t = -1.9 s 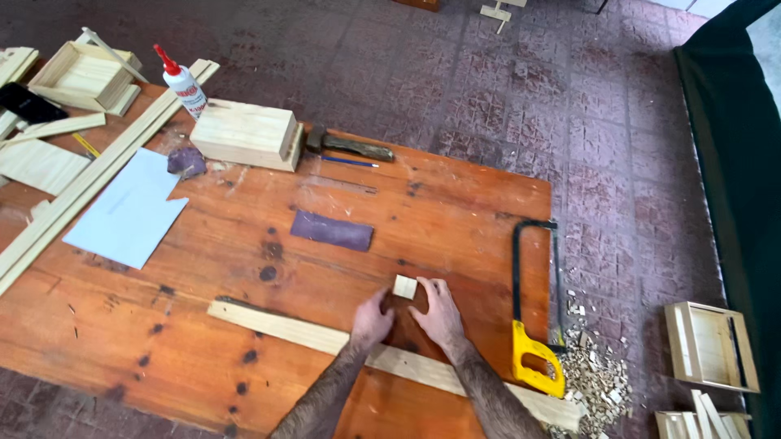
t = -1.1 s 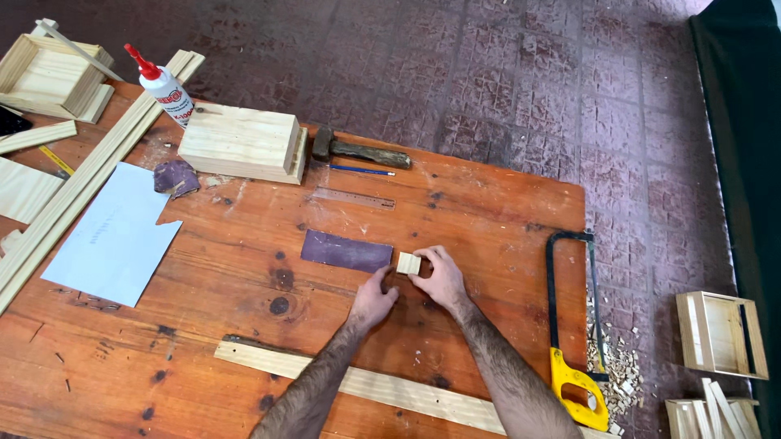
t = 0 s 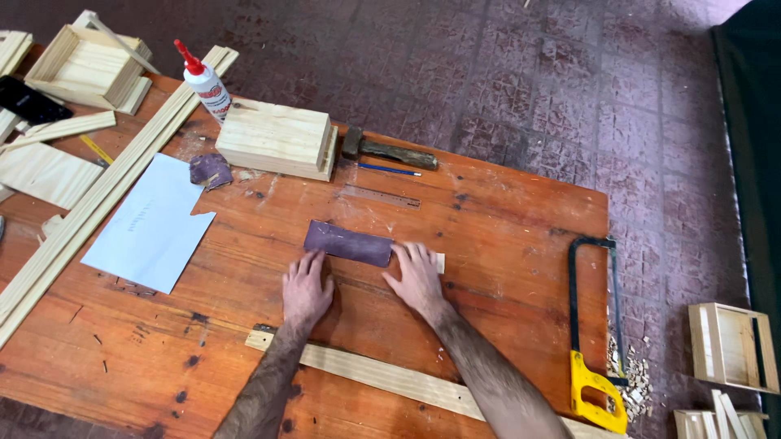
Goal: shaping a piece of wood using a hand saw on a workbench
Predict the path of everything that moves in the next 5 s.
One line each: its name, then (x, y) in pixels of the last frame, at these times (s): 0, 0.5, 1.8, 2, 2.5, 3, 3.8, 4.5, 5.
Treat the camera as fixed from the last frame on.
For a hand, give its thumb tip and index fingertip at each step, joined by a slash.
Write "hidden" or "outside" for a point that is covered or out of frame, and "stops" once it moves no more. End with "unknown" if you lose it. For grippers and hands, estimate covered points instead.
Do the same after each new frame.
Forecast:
yellow-handled hacksaw: (596, 341) (596, 341) (659, 397) (645, 408) (645, 412) (640, 416) (648, 426) (650, 430) (650, 434)
long pale wooden plank: (421, 387) (426, 395) (379, 357) (384, 362) (401, 347) stops
left hand: (329, 282)/(322, 253) (497, 438)/(497, 393) outside/(569, 415) outside/(581, 408) (622, 434)/(598, 395) (620, 433)/(591, 392) (619, 438)/(592, 397) stops
right hand: (384, 279)/(392, 249) (547, 399)/(553, 383) outside outside outside outside outside outside outside

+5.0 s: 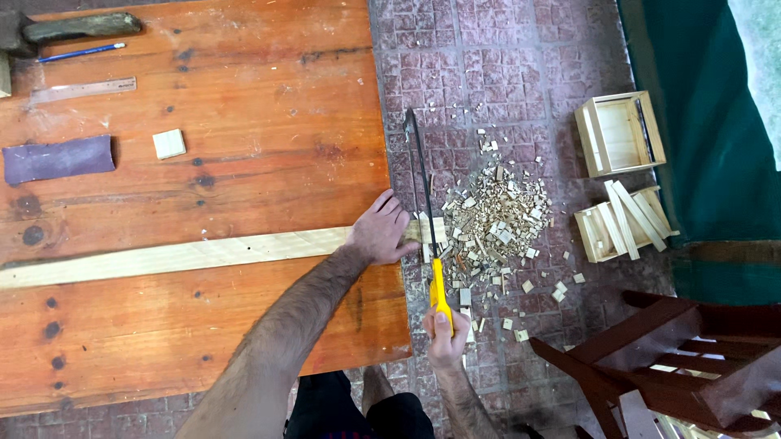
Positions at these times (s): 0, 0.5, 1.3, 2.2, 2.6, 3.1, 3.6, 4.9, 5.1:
yellow-handled hacksaw: (431, 229) (431, 243) (428, 214) (429, 199) (431, 225) (432, 253) (427, 210) (433, 251) (432, 254)
right hand: (440, 313)/(428, 332) (439, 330)/(424, 341) (440, 297)/(432, 320) (443, 278)/(432, 298) (444, 311)/(434, 333) (445, 342)/(439, 344) (441, 291)/(431, 314) (448, 338)/(434, 351) (446, 343)/(439, 364)

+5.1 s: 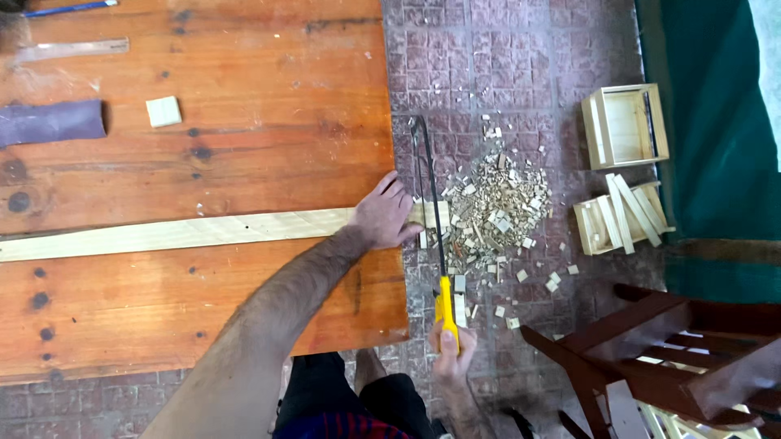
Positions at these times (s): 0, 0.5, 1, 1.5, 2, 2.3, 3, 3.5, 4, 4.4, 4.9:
yellow-handled hacksaw: (436, 241) (430, 181) (437, 232) (430, 185) (436, 239) (432, 192) (433, 177) (436, 202) (440, 222) (441, 210) (432, 191)
right hand: (447, 332)/(437, 352) (439, 261)/(430, 288) (454, 313)/(451, 319) (441, 265)/(429, 292) (447, 320)/(435, 346) (442, 272)/(429, 300) (440, 261)/(430, 279) (449, 282)/(449, 287) (452, 299)/(438, 327) (456, 291)/(442, 318) (440, 275)/(429, 297)

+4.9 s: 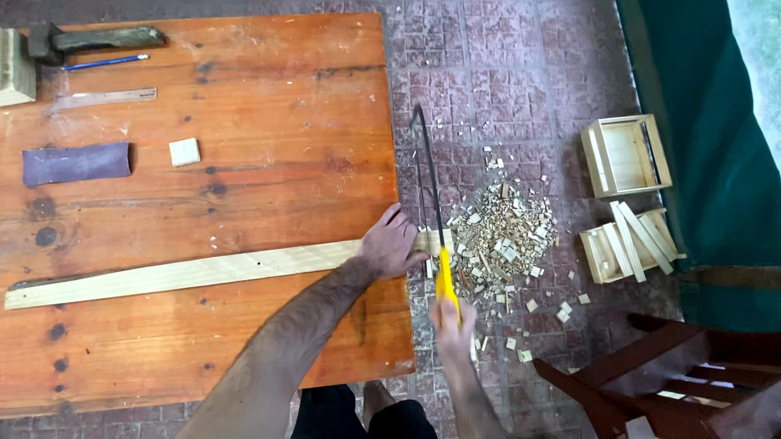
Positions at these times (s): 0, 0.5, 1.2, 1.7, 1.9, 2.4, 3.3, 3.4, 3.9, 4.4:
yellow-handled hacksaw: (436, 222) (437, 221) (443, 274) (444, 267) (436, 228) (437, 244) (445, 268) (440, 241) stops
right hand: (445, 304)/(435, 326) (446, 305)/(438, 325) (458, 351)/(446, 352) (452, 349)/(444, 376) (445, 305)/(433, 324) (447, 324)/(437, 341) (459, 345)/(445, 357) (459, 325)/(451, 336) (455, 331)/(443, 341) (449, 325)/(440, 344)

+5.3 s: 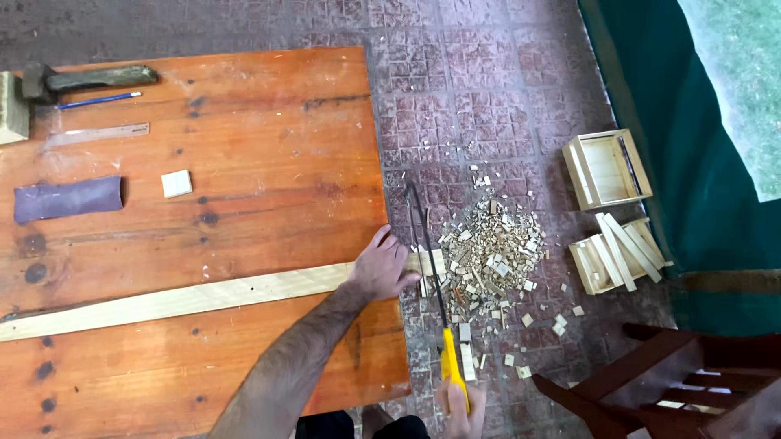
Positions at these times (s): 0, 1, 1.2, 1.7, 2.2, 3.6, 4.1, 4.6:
yellow-handled hacksaw: (438, 300) (435, 285) (424, 237) (428, 246) (429, 249) (468, 275) (501, 265) (471, 268)
left hand: (423, 276)/(399, 257) (422, 276)/(399, 256) (421, 276)/(400, 257) (422, 275)/(400, 257) (424, 276)/(401, 257) (419, 272)/(398, 257) (411, 269)/(403, 268) (401, 275)/(395, 262)
right hand: (454, 378)/(445, 402) (446, 364)/(442, 393) (441, 322)/(431, 344) (446, 331)/(435, 349) (444, 336)/(433, 355) (485, 366)/(466, 381) (511, 345)/(500, 371) (486, 345)/(476, 367)

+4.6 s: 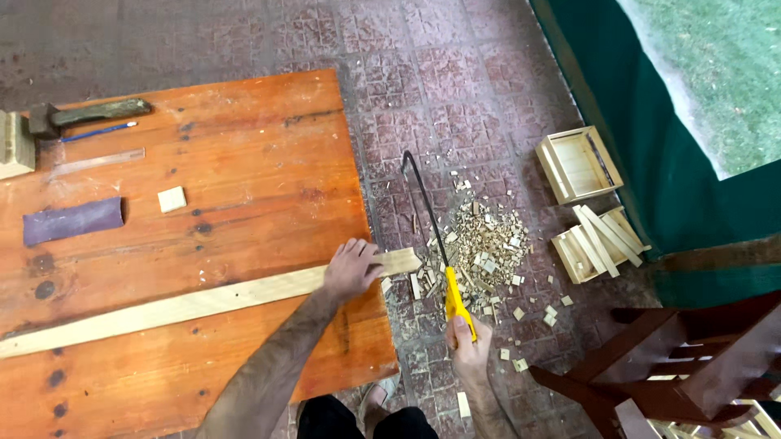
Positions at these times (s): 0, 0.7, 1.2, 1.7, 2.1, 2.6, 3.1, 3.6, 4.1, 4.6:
yellow-handled hacksaw: (439, 251) (402, 252) (399, 260) (389, 242) (394, 247) (397, 249) (397, 237) (394, 236) (392, 246) (385, 236)
left hand: (382, 268)/(377, 258) (391, 281)/(381, 255) stops
right hand: (457, 318)/(451, 340) (422, 320)/(414, 344) (416, 330)/(409, 354) (402, 308)/(397, 337) (413, 313)/(404, 342) (415, 321)/(409, 327) (418, 309)/(414, 321) (420, 302)/(410, 326) (407, 314)/(401, 333) (399, 302)/(395, 326)

